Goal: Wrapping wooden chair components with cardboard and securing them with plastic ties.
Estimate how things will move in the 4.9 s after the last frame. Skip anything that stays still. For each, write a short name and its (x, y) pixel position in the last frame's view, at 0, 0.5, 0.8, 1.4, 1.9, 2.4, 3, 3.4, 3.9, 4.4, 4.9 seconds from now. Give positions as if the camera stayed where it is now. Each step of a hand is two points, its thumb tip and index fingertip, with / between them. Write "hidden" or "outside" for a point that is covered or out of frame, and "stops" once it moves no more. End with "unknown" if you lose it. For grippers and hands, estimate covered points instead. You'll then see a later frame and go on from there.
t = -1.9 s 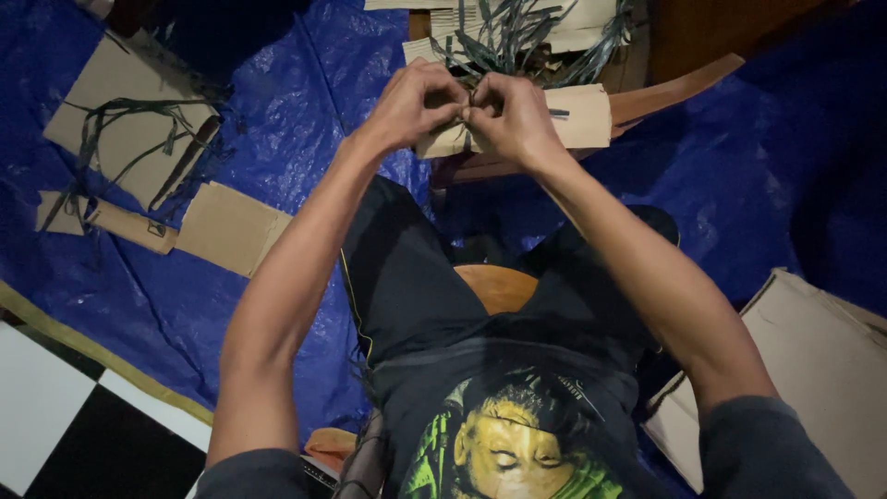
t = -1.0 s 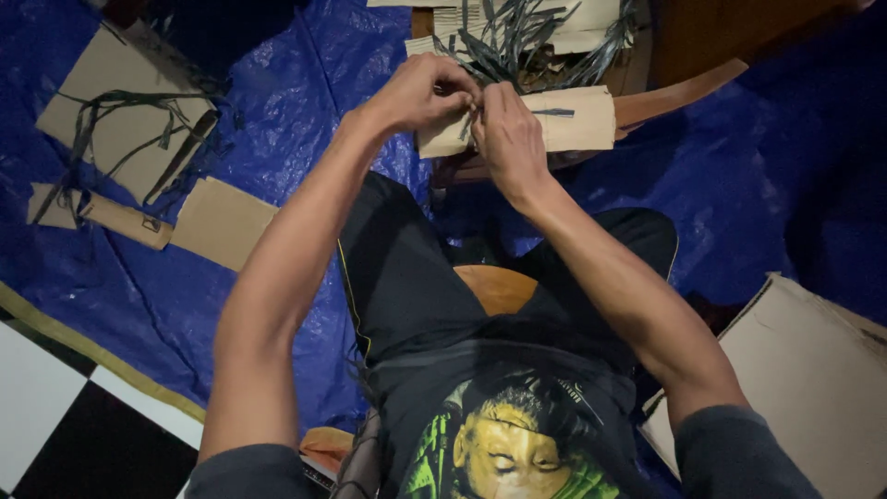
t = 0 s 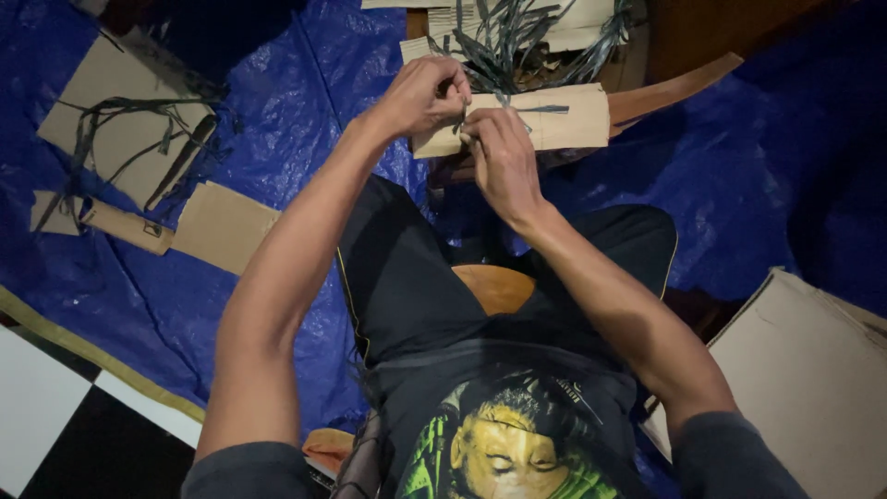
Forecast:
bundle of dark plastic ties: (500, 53) (500, 53) (500, 53) (480, 66) (502, 12) outside (537, 4) (523, 17) (535, 28) stops
gray plastic tie: hidden hidden hidden hidden hidden hidden (461, 3) outside (467, 88) (491, 174) (511, 241)
left hand: (457, 95)/(460, 95) (467, 76)/(467, 80) (452, 81)/(449, 89) (435, 80)/(431, 92) (432, 81)/(426, 91) (419, 46)/(415, 47) outside outside unknown
right hand: (472, 138)/(472, 131) (554, 61)/(549, 56) (522, 64)/(527, 60) (489, 132)/(503, 117) (503, 65)/(506, 47) (535, 43)/(551, 6) (532, 37)/(546, 10) (530, 52)/(540, 34) (559, 25)/outside (595, 95)/(577, 98) (531, 208)/(530, 200)

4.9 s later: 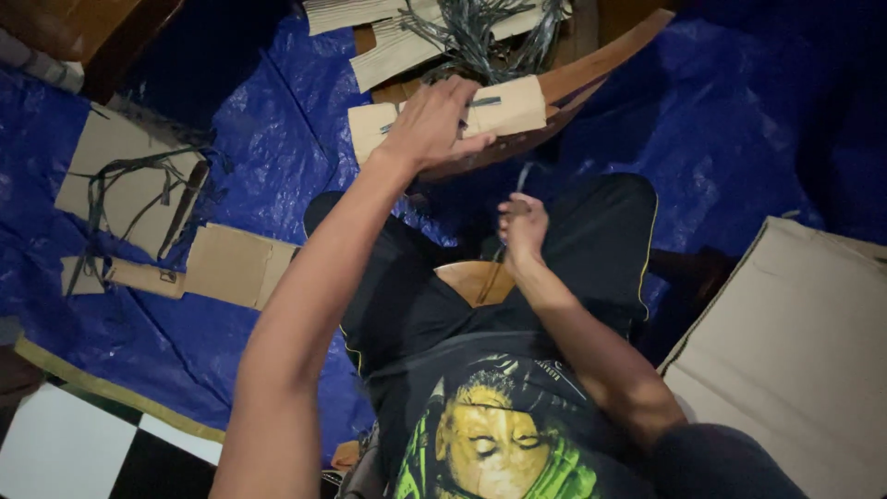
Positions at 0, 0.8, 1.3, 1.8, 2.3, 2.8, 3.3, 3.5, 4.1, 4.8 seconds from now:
gray plastic tie: (504, 238) (460, 202) (471, 210) (482, 137) (483, 86) (480, 77) (480, 88) (473, 87) (479, 89) (489, 84)
left hand: (492, 140)/(476, 92) (463, 70)/(455, 72) (478, 86)/(472, 88) (478, 68)/(479, 61) (479, 98)/(484, 83) (480, 84)/(475, 80) (473, 78)/(461, 70) (487, 95)/(455, 54) (474, 92)/(462, 66) (488, 87)/(473, 92)
right hand: (520, 201)/(518, 193) (479, 134)/(478, 130) (480, 155)/(478, 148) (485, 159)/(479, 166) (492, 73)/(503, 73) (482, 60)/(491, 64) (478, 68)/(487, 69) (480, 70)/(492, 74) (491, 102)/(494, 82) (495, 70)/(498, 62)

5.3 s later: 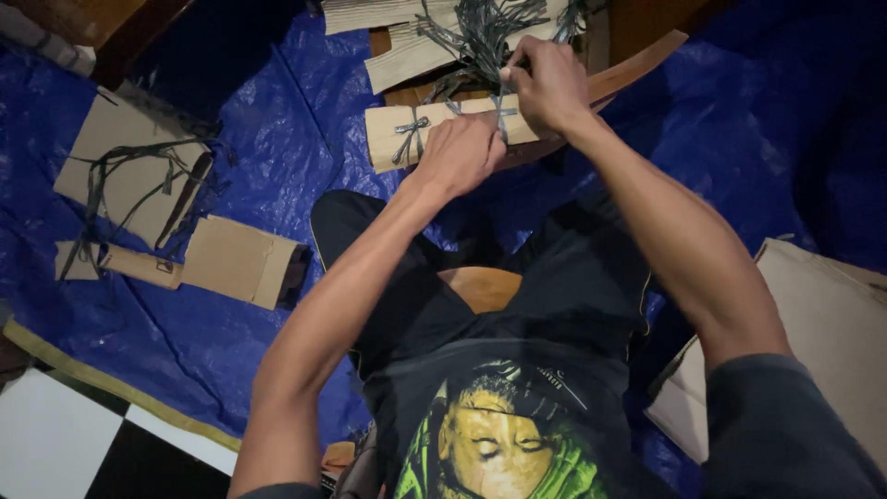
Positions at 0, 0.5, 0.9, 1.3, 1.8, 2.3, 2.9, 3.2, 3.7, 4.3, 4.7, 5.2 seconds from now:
gray plastic tie: (499, 111) (498, 106) (503, 114) (507, 114) (502, 106) (504, 111) (496, 114) (497, 112) (497, 113) (497, 114) (493, 114) (484, 99)
left hand: (498, 132)/(489, 132) (499, 144)/(491, 144) (500, 145)/(491, 142) (497, 133)/(488, 133) (493, 75)/(476, 82) (489, 98)/(483, 101) (488, 113)/(476, 85) (484, 102)/(469, 81) (488, 104)/(490, 96) (487, 121)/(476, 109) (481, 125)/(472, 115) (442, 64)/(443, 59)
right hand: (505, 69)/(516, 66) (500, 83)/(519, 83) (500, 94)/(510, 89) (502, 81)/(508, 82) (495, 106)/(493, 104) (494, 96)/(504, 107) (498, 115)/(500, 110) (499, 121)/(497, 102) (501, 104)/(507, 96) (511, 90)/(520, 88) (516, 64)/(528, 64) (528, 55)/(534, 62)

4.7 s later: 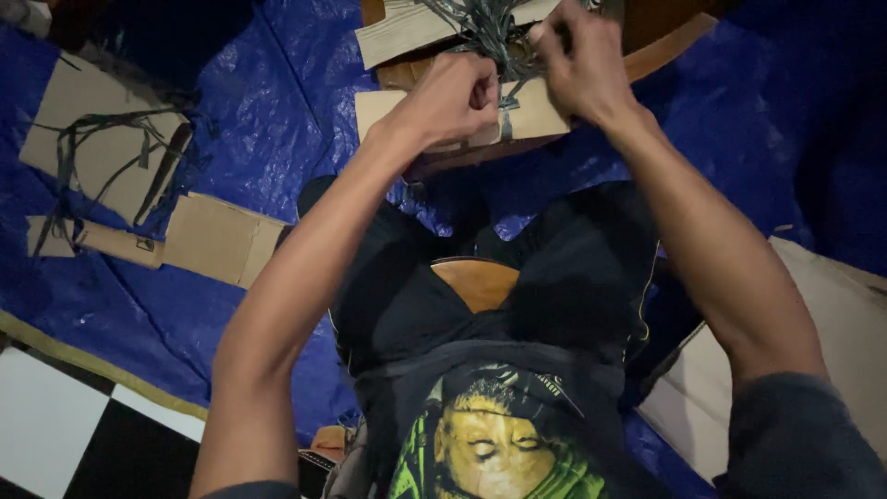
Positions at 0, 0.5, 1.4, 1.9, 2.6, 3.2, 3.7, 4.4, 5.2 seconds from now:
bundle of dark plastic ties: (489, 25) (489, 25) outside outside outside outside outside (470, 4) (470, 4)
gray plastic tie: (507, 104) (510, 77) stops
gray plastic tie: hidden hidden hidden hidden (557, 26) (546, 30) (625, 45) (761, 72) (516, 137)
left hand: (489, 107)/(480, 96) (447, 33)/(448, 28) (487, 13)/outside (481, 27)/(472, 8) (482, 40)/(469, 19) (475, 51)/(466, 29) (459, 47)/(450, 18) (507, 25)/outside (545, 29)/(530, 17)
right hand: (530, 40)/(543, 40) (544, 30)/(549, 37) (549, 24)/(552, 27) (546, 36)/outside (529, 23)/(538, 6) (529, 25)/(519, 13) outside (760, 69)/(731, 74) (528, 104)/(525, 90)

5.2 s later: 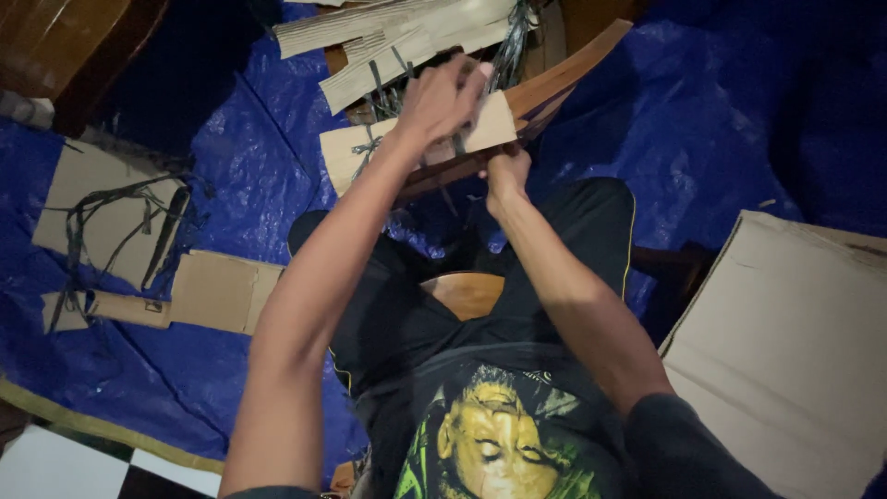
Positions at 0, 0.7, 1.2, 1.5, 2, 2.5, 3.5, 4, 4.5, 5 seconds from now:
gray plastic tie: (485, 177) (469, 187) (493, 143) (511, 141) (518, 111) (512, 106) (514, 109) (520, 133) (515, 146) (510, 115)
left hand: (489, 84)/(476, 74) (480, 99)/(479, 103) (485, 42)/(479, 44) (493, 28)/(486, 27) (507, 92)/(505, 86) (511, 140)/(513, 128) (502, 114)/(519, 103) (517, 122)/(503, 122) (507, 123)/(504, 124) (500, 74)/(489, 70)
right hand: (492, 147)/(487, 134) (497, 134)/(493, 133) (500, 149)/(496, 150) (513, 148)/(509, 140) (523, 129)/(515, 113) (524, 104)/(522, 87) (529, 130)/(515, 120) (525, 147)/(531, 140) (518, 169)/(525, 163) (526, 171)/(531, 170)

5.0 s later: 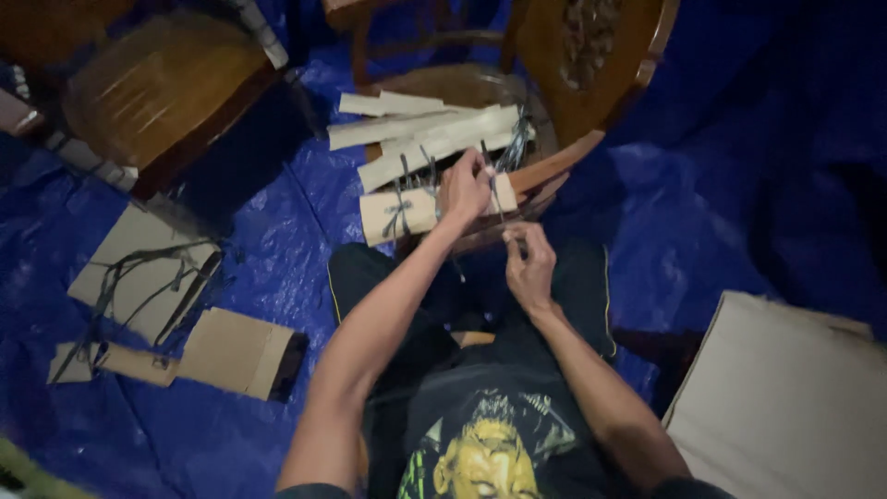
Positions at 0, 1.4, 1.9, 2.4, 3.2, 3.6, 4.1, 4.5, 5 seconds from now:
gray plastic tie: (496, 194) (499, 192) (502, 191) (503, 195) (501, 175) (503, 174) (505, 183) stops
left hand: (489, 168)/(480, 165) (503, 205)/(497, 205) (498, 223)/(497, 224) (491, 228)/(489, 226) (494, 167)/(491, 158) (496, 193)/(492, 190) (498, 190)/(498, 164) (499, 187)/(492, 167) (496, 178)/(501, 165)
right hand: (509, 233)/(513, 233) (514, 196)/(513, 182) (508, 175)/(511, 171) (513, 168)/(515, 170) (501, 186)/(500, 181) (504, 180)/(506, 185) (506, 191)/(511, 189) (510, 186)/(507, 180) (505, 183)/(512, 177)

